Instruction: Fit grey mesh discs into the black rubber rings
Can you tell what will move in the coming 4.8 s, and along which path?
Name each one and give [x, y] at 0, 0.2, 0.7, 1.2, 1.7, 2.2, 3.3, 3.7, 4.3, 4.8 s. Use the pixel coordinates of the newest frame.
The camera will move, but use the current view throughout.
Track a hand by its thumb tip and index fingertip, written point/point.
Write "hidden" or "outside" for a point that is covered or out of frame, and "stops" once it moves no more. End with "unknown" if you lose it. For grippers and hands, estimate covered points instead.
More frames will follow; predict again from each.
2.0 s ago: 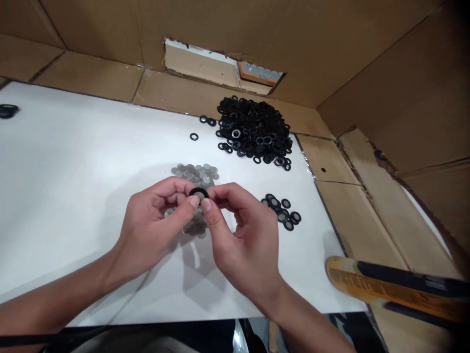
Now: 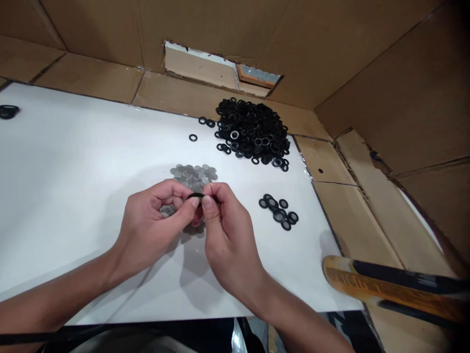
left hand: [195, 199]/[195, 207] [195, 198]/[194, 205] [194, 186]/[187, 210] [196, 182]/[180, 212] [195, 182]/[187, 206] [192, 198]/[193, 198] [196, 194]/[197, 201] [195, 195]/[197, 202] [190, 190]/[199, 195] [198, 192]/[200, 196]
right hand: [202, 195]/[201, 209] [197, 195]/[198, 206] [195, 191]/[201, 194] [194, 191]/[192, 186] [197, 195]/[191, 202] [205, 188]/[203, 195] [197, 192]/[199, 204] [198, 193]/[200, 204] [199, 184]/[202, 205] [198, 188]/[199, 203]

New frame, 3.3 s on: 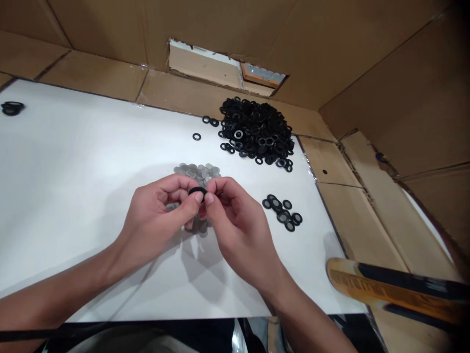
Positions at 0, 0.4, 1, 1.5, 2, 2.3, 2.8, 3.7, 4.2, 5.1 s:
black rubber ring with grey mesh: [198, 193] [199, 194] [202, 190] [207, 190] [199, 189] [197, 190] [198, 192] [205, 188] [201, 190] [208, 201]
left hand: [201, 193]/[203, 200] [201, 194]/[203, 201] [196, 189]/[205, 194] [205, 190]/[206, 195] [199, 190]/[199, 196] [198, 190]/[196, 197] [197, 193]/[197, 198] [202, 189]/[199, 194] [198, 184]/[202, 191] [194, 193]/[197, 207]
right hand: [203, 191]/[205, 203] [204, 192]/[206, 203] [206, 183]/[208, 204] [204, 187]/[205, 202] [205, 189]/[206, 196] [203, 192]/[205, 205] [205, 191]/[206, 204] [212, 184]/[214, 195] [207, 195]/[210, 194] [206, 203]/[208, 212]

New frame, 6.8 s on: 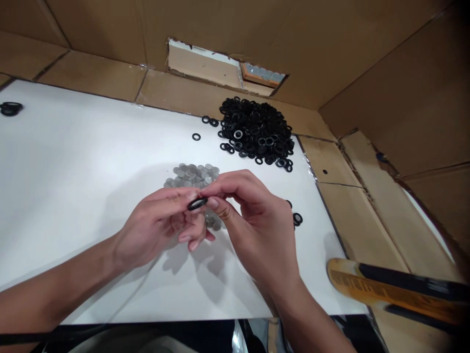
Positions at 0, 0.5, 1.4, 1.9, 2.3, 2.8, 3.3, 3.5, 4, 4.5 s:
black rubber ring with grey mesh: [198, 203] [192, 203] [188, 221] [198, 226] [273, 185] [274, 204] stops
black rubber ring: hidden hidden hidden hidden [260, 162] [258, 160] [243, 159] [197, 179] [189, 176] [198, 187]
grey mesh disc: hidden hidden hidden hidden hidden hidden hidden hidden [208, 207] [210, 190]
left hand: [200, 192]/[203, 217] [194, 192]/[196, 220] [202, 192]/[195, 231] [207, 194]/[188, 236] [179, 172]/[168, 191] [181, 172]/[168, 194] [187, 170]/[188, 181] [200, 181]/[198, 185] [192, 169]/[194, 173] [204, 184]/[193, 189]
right hand: [207, 195]/[202, 197] [212, 197]/[200, 199] [209, 226]/[201, 230] [204, 226]/[205, 226] [280, 193]/[277, 199] [264, 165]/[270, 158] [235, 160]/[239, 152] [201, 176]/[199, 181] [212, 212]/[210, 212] [209, 190]/[213, 191]

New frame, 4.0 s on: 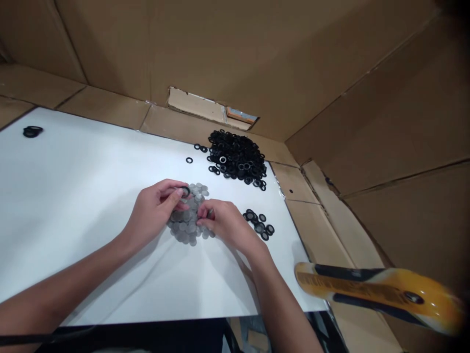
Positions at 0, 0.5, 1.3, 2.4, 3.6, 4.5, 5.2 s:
black rubber ring: [184, 192] [191, 201] [198, 205] [197, 211] stops
grey mesh disc: [198, 219] [200, 203] [199, 205] [198, 211] stops
left hand: [187, 187]/[188, 189] [196, 198]/[187, 202] [201, 206]/[193, 206] [205, 210]/[193, 216] [200, 211]/[197, 214] [201, 207]/[199, 214] [204, 208]/[199, 215]
right hand: [202, 224]/[200, 223] [200, 203]/[203, 204] [195, 207]/[204, 205] [190, 215]/[198, 216] [195, 217]/[202, 214] [191, 208]/[201, 212] [194, 206]/[201, 216]

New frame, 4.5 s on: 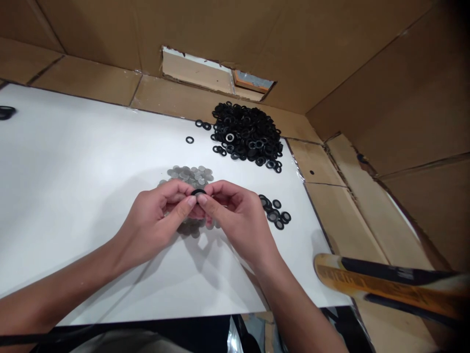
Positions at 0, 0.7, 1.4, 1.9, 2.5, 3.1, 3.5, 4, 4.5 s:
left hand: [201, 196]/[199, 204] [205, 197]/[199, 205] [196, 202]/[194, 211] [195, 202]/[191, 210] [200, 198]/[198, 203] [201, 197]/[201, 205] [204, 200]/[204, 208] [206, 203]/[199, 206] [203, 195]/[198, 203]
right hand: [188, 198]/[203, 201] [192, 195]/[202, 206] [190, 198]/[200, 208] [191, 199]/[200, 209] [191, 205]/[203, 206] [196, 198]/[203, 205] [198, 200]/[210, 210] [199, 196]/[205, 206] [199, 194]/[203, 206]

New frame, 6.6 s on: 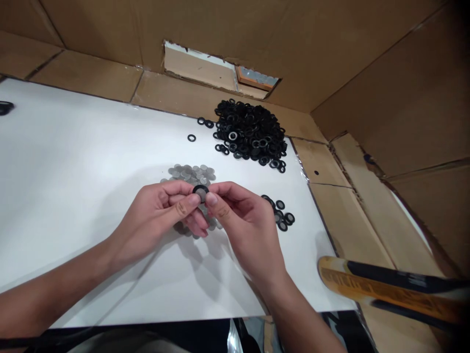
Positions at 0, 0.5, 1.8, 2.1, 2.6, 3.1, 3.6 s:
left hand: [207, 192]/[204, 209] [204, 194]/[198, 198] [201, 195]/[197, 200] [201, 193]/[200, 202] [203, 200]/[205, 207] [199, 194]/[197, 202] [199, 201]/[203, 211]
right hand: [196, 198]/[205, 197] [202, 194]/[202, 201] [200, 195]/[204, 202] [202, 191]/[205, 201] [205, 194]/[206, 210] [200, 197]/[202, 201] [205, 193]/[204, 211]

